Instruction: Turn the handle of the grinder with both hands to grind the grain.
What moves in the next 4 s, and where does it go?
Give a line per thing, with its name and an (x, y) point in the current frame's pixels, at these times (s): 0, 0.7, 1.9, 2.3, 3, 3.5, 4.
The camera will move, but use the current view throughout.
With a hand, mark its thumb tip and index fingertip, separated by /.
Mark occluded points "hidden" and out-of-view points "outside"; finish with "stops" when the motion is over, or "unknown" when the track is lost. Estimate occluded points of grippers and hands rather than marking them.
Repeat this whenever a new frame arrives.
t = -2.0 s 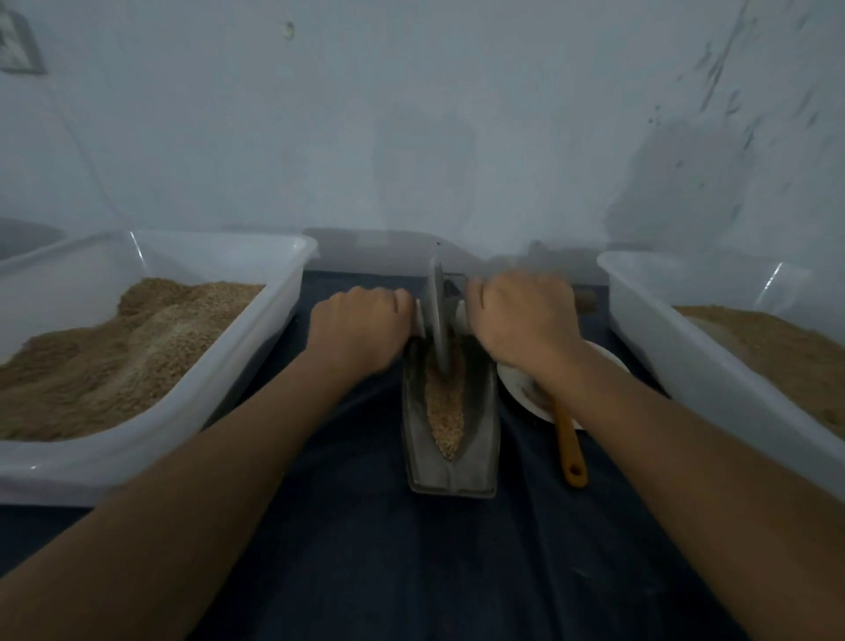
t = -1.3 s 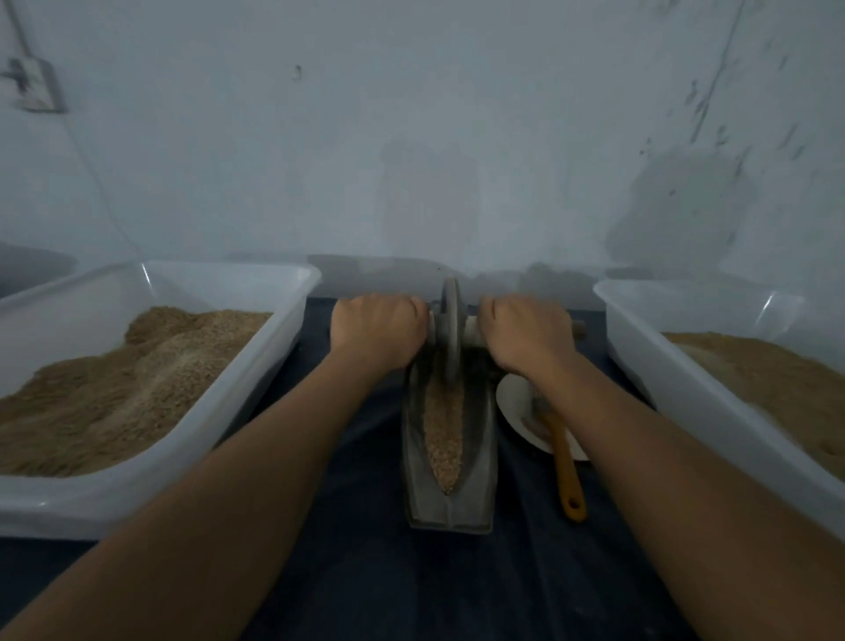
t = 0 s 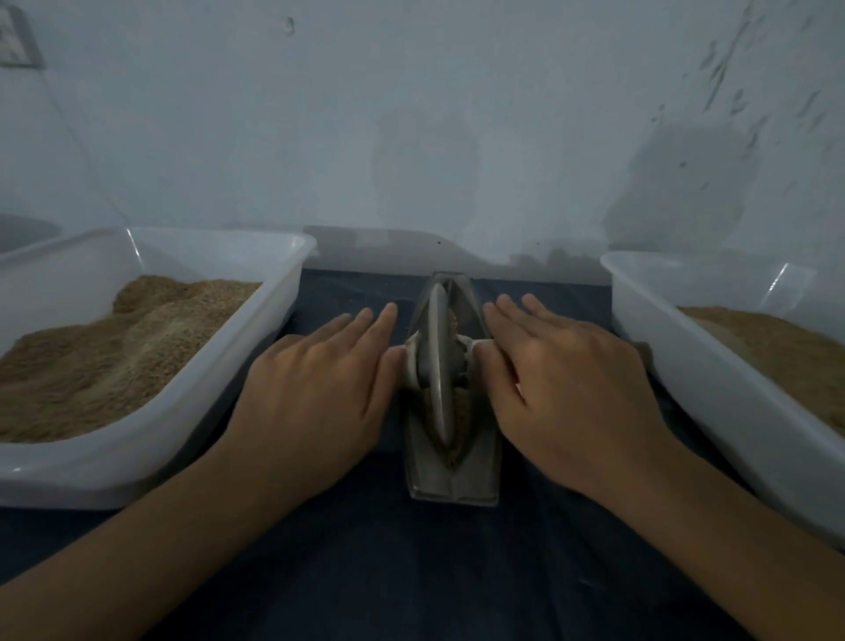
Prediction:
metal grinding wheel with axle handles: (440, 362) (439, 348) (446, 326) (444, 326) (451, 311) (453, 330) (447, 341)
left hand: (391, 349)/(385, 311) (396, 323)/(402, 307) (417, 300)/(408, 312) (411, 302)/(409, 311) (396, 289)/(389, 291) (396, 317)/(391, 312) (402, 351)/(394, 335)
right hand: (492, 337)/(495, 308) (486, 314)/(492, 324) (491, 300)/(506, 325) (495, 291)/(507, 327) (496, 281)/(505, 313) (493, 292)/(508, 337) (492, 301)/(483, 331)

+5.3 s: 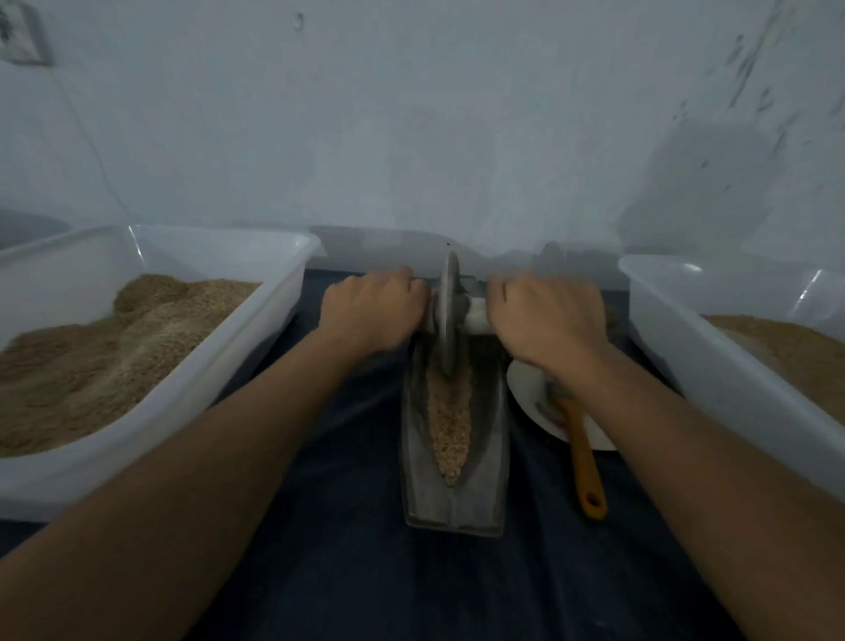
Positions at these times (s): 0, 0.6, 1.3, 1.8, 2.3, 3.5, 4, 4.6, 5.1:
metal grinding wheel with axle handles: (450, 313) (446, 364) (446, 365) (463, 305) (447, 366) (463, 304) (442, 367) (459, 329) (449, 324)
left hand: (415, 287)/(399, 295) (405, 338)/(405, 314) (397, 341)/(398, 332) (423, 275)/(408, 302) (394, 337)/(415, 340) (421, 281)/(412, 299) (402, 345)/(394, 318) (423, 304)/(404, 323) (413, 309)/(400, 317)
right hand: (508, 278)/(518, 307) (510, 324)/(503, 346) (508, 329)/(508, 325) (515, 285)/(521, 307) (512, 339)/(504, 320) (513, 291)/(518, 300) (509, 332)/(509, 307) (516, 298)/(518, 333) (505, 289)/(521, 329)

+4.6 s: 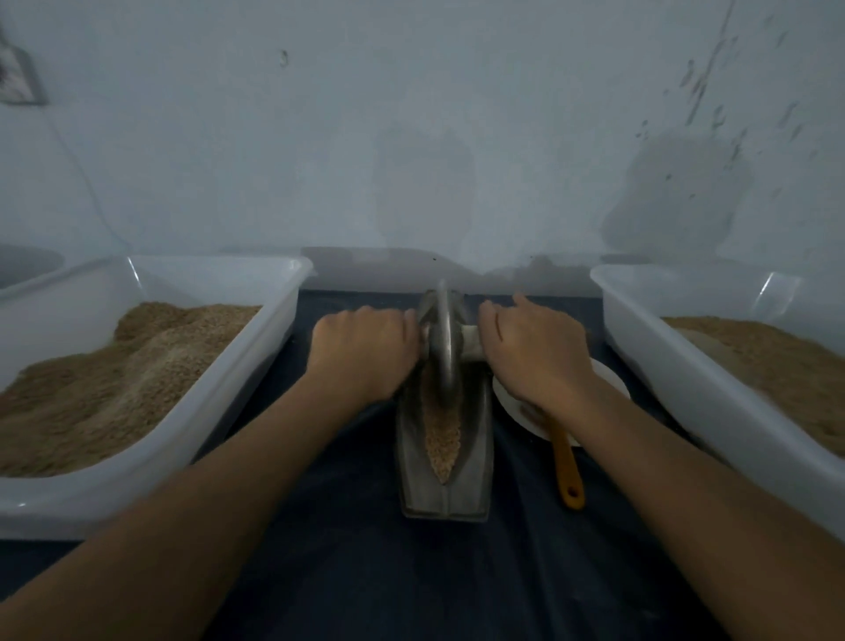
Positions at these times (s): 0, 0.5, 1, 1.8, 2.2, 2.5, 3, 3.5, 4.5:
metal grinding wheel with axle handles: (445, 342) (436, 338) (434, 361) (435, 346) (435, 352) (446, 319) (433, 370) (435, 336) (436, 375)
left hand: (411, 321)/(395, 339) (402, 325)/(390, 333) (408, 347)/(400, 353) (413, 338)/(396, 344) (405, 348)/(392, 329) (407, 298)/(399, 301) (402, 354)/(391, 348) (398, 331)/(384, 337) (387, 351)/(393, 313)
right hand: (496, 311)/(500, 343) (485, 304)/(502, 340) (491, 325)/(503, 359) (482, 304)/(499, 340) (480, 311)/(502, 348) (492, 293)/(496, 319) (483, 330)/(486, 336) (482, 304)/(493, 328) (488, 343)/(488, 356)

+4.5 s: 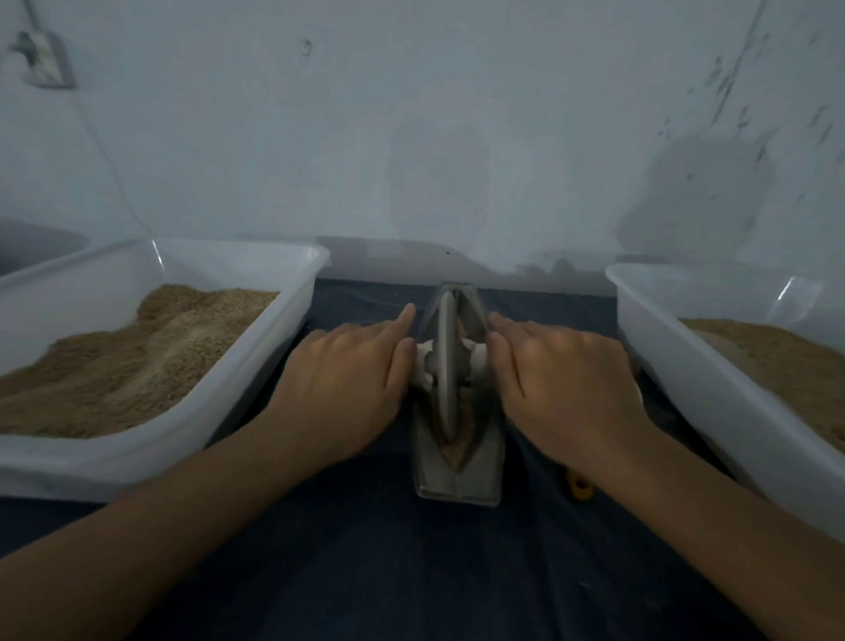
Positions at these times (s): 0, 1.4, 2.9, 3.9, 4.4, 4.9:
metal grinding wheel with axle handles: (449, 363) (458, 313) (459, 347) (453, 317) (457, 363) (453, 309)
left hand: (402, 338)/(409, 301) (410, 293)/(401, 310) (409, 318)/(406, 302) (408, 303)/(395, 307) (405, 346)/(402, 299) (408, 296)/(396, 311)
right hand: (502, 333)/(501, 347) (506, 294)/(515, 311) (507, 319)/(509, 340) (504, 282)/(512, 316) (511, 335)/(508, 311) (511, 285)/(514, 311)

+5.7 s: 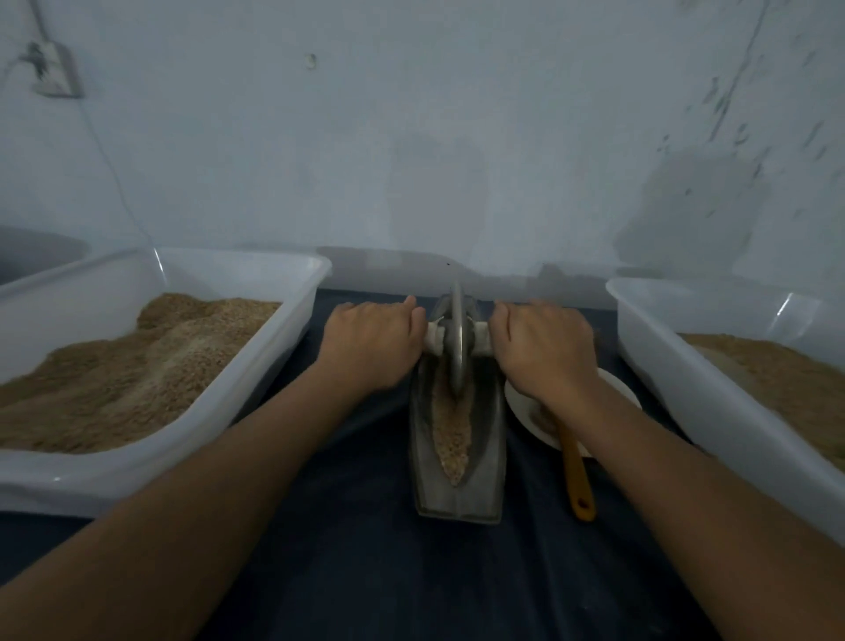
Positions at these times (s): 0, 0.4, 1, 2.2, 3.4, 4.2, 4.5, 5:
metal grinding wheel with axle handles: (457, 338) (460, 369) (462, 332) (456, 363) (448, 362) (457, 378) (462, 338) (448, 365)
left hand: (413, 318)/(404, 320) (414, 344)/(419, 316) (412, 302)/(402, 331) (410, 339)/(416, 337) (409, 337)/(418, 326) (407, 351)/(409, 322) (413, 317)/(406, 316) (403, 346)/(407, 324)
right hand: (512, 311)/(521, 346) (515, 346)/(505, 330) (512, 314)/(519, 341) (500, 337)/(501, 349) (491, 334)/(501, 348) (502, 349)/(498, 346) (504, 315)/(517, 336) (496, 332)/(495, 346)

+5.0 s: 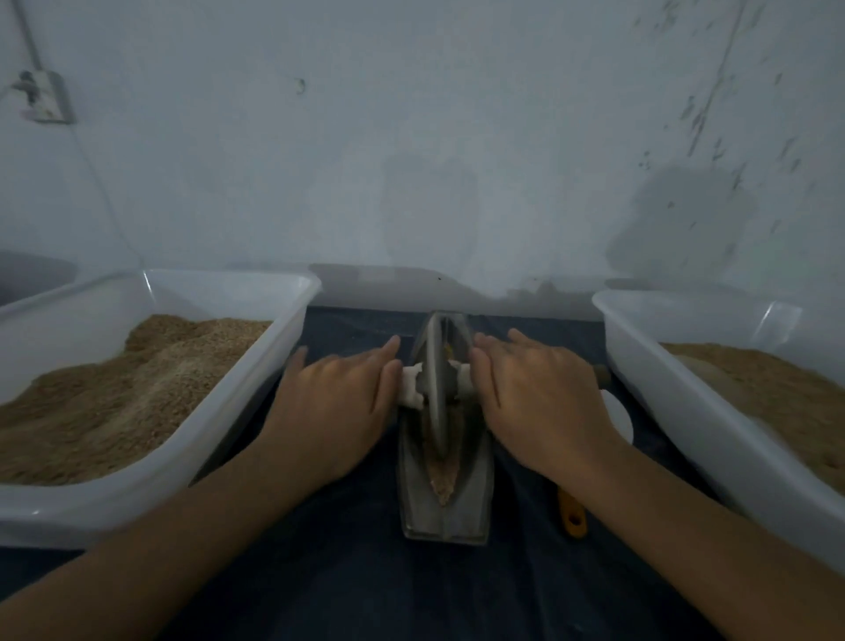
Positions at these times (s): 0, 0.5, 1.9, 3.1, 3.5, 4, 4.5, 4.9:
metal grinding wheel with axle handles: (437, 382) (443, 340) (444, 387) (447, 378) (456, 349) (458, 386) (439, 346) (451, 382)
left hand: (391, 365)/(395, 342) (393, 331)/(385, 344) (399, 363)/(403, 341) (403, 360)/(393, 369) (413, 318)/(403, 340) (412, 359)/(408, 338) (394, 341)/(385, 353) (409, 350)/(406, 354)
right hand: (482, 349)/(483, 362) (489, 313)/(493, 335) (494, 359)/(495, 377) (491, 346)/(493, 369) (495, 322)/(504, 357) (496, 358)/(487, 353) (477, 313)/(491, 341) (488, 361)/(495, 338)

